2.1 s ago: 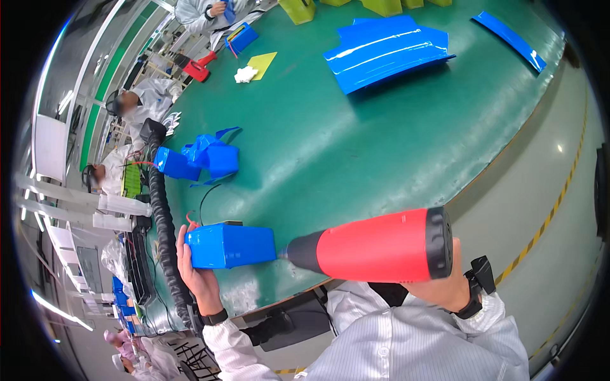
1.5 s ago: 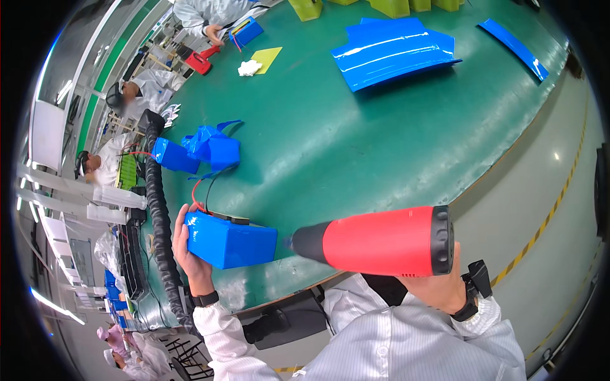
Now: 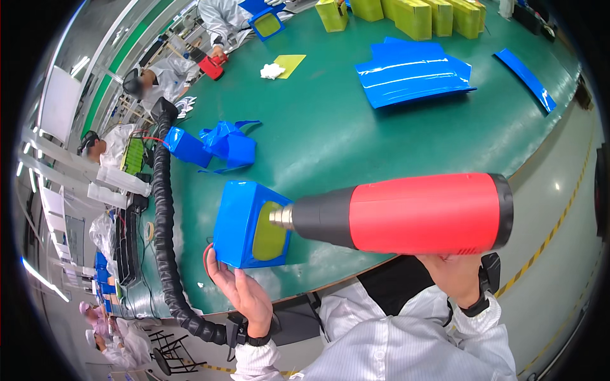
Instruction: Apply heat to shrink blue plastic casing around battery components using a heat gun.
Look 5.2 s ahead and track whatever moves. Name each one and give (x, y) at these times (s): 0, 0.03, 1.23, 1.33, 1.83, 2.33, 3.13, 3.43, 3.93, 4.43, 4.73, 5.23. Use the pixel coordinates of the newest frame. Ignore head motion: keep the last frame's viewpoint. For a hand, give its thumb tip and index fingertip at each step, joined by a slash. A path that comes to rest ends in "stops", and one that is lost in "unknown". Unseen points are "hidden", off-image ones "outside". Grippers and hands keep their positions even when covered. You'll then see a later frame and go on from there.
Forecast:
red and black heat gun: (400, 215) (400, 216) (379, 254) (377, 257) (378, 274) (381, 271) (376, 268) (378, 265) (379, 252) (392, 229) (401, 226) (407, 229)
left hand: (235, 269)/(208, 248) (235, 268)/(208, 248) (237, 267)/(208, 251) (237, 268)/(208, 252) (235, 270)/(210, 255) (229, 276)/(204, 259) (230, 275)/(204, 257) (236, 276)/(201, 261) (267, 270)/(216, 257) (284, 258)/(238, 249) (274, 255)/(235, 243) (265, 254)/(230, 241)
right hand: (413, 245)/(423, 223) (412, 243)/(423, 222) (405, 286)/(416, 252) (403, 293)/(414, 256) (410, 298)/(420, 274) (409, 296)/(417, 275) (402, 289)/(414, 276) (400, 286)/(410, 270) (401, 275)/(413, 261) (408, 252)/(419, 239) (418, 250)/(426, 238) (416, 254)/(429, 236)

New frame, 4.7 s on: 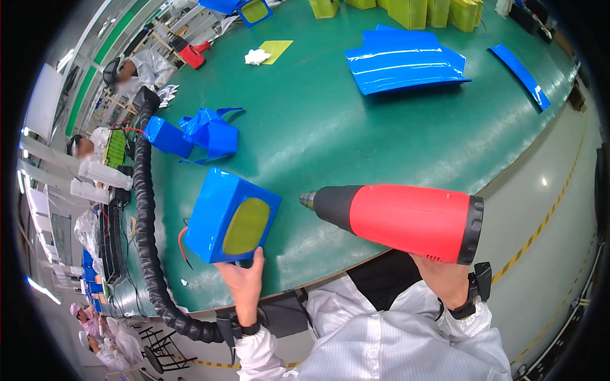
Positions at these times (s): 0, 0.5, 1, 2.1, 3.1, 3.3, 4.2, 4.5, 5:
red and black heat gun: (394, 219) (399, 223) (394, 225) (412, 219) (394, 229) (394, 215) (342, 173) (346, 171) (350, 174)
blue shrink-wrapped battery pack with yellow end: (232, 216) (231, 214) (229, 214) (229, 203) (223, 210) (221, 222) stops
left hand: (259, 248)/(218, 237) (249, 248)/(213, 234) (237, 262)/(177, 241) (267, 230)/(215, 200) (200, 233)/(185, 211) (196, 253)/(184, 234) (149, 208)/(155, 202) (157, 186)/(163, 183) (190, 176)/(191, 169)
right hand: (411, 245)/(420, 233) (408, 248)/(423, 230) (407, 249)/(419, 230) (421, 246)/(437, 223) (412, 255)/(415, 237) (410, 248)/(418, 225) (370, 211)/(385, 175) (367, 211)/(382, 180) (370, 214)/(384, 182)

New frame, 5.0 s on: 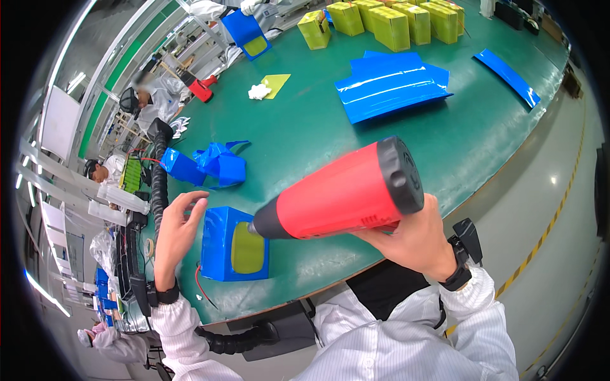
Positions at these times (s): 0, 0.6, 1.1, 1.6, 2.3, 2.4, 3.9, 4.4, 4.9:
red and black heat gun: (332, 196) (409, 192) (410, 195) (413, 197) (378, 203) (370, 203) (367, 266) (357, 273) (370, 262)
left hand: (205, 202)/(205, 196) (238, 220)/(243, 201) (232, 222)/(233, 191) (230, 231)/(229, 182) (234, 229)/(227, 194) (234, 232)/(227, 194) (198, 279)/(194, 257) (184, 288)/(186, 269) (207, 287)/(195, 266)
right hand: (350, 228)/(361, 201) (417, 223)/(430, 197) (418, 224)/(430, 198) (422, 225)/(434, 201) (391, 228)/(401, 205) (385, 228)/(395, 204) (400, 284)/(404, 256) (395, 287)/(397, 259) (399, 279)/(400, 255)

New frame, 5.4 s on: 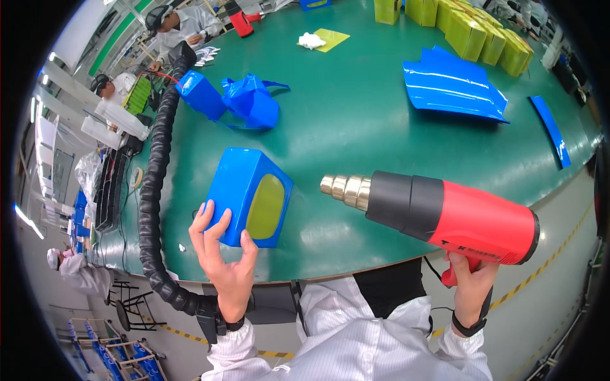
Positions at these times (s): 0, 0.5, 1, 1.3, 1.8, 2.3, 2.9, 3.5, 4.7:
red and black heat gun: (459, 217) (453, 220) (444, 173) (425, 171) (447, 146) (444, 134) stops
left hand: (241, 235)/(228, 212) (248, 243)/(230, 212) (238, 240)/(228, 211) (237, 239)/(226, 215) (283, 249)/(227, 209) (158, 231)/(192, 188) (213, 176)/(251, 152) (209, 184)/(240, 145) (210, 192)/(233, 147)
right hand: (454, 249)/(465, 239) (447, 253)/(457, 241) (465, 190)/(435, 217) (454, 170)/(420, 214) (467, 151)/(441, 189) (448, 181)/(450, 184) (254, 238)/(263, 236) (255, 239)/(267, 243) (247, 247)/(241, 285)

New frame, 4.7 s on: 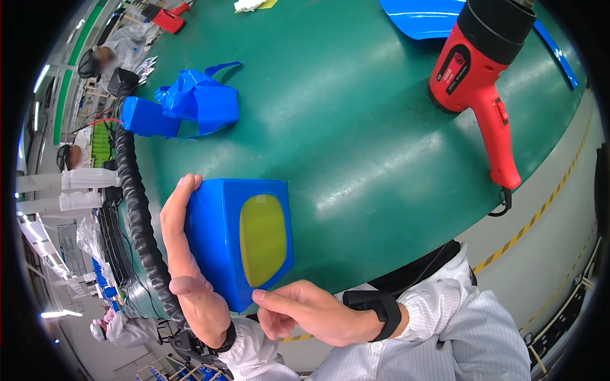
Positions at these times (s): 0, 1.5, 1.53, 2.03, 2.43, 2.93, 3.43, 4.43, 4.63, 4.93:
blue shrink-wrapped battery pack with yellow end: (238, 240) (247, 238) (247, 237) (252, 210) (247, 200) (251, 201) (243, 201) hidden hidden hidden
left hand: (171, 298)/(187, 180) (204, 267)/(194, 185) (205, 265)/(194, 185) (247, 244)/(203, 175) (251, 234)/(201, 165) (239, 238)/(196, 177) (219, 238)/(193, 178) (209, 219)/(187, 162) (208, 218)/(187, 160) (206, 230)/(186, 163)
right hand: (258, 291)/(269, 333) (267, 285)/(276, 313) (268, 282)/(277, 311) (281, 270)/(305, 306) (289, 260)/(311, 297) (284, 261)/(316, 302) (260, 262)/(297, 296) (250, 247)/(276, 280) (246, 262)/(270, 268) (248, 274)/(256, 256)

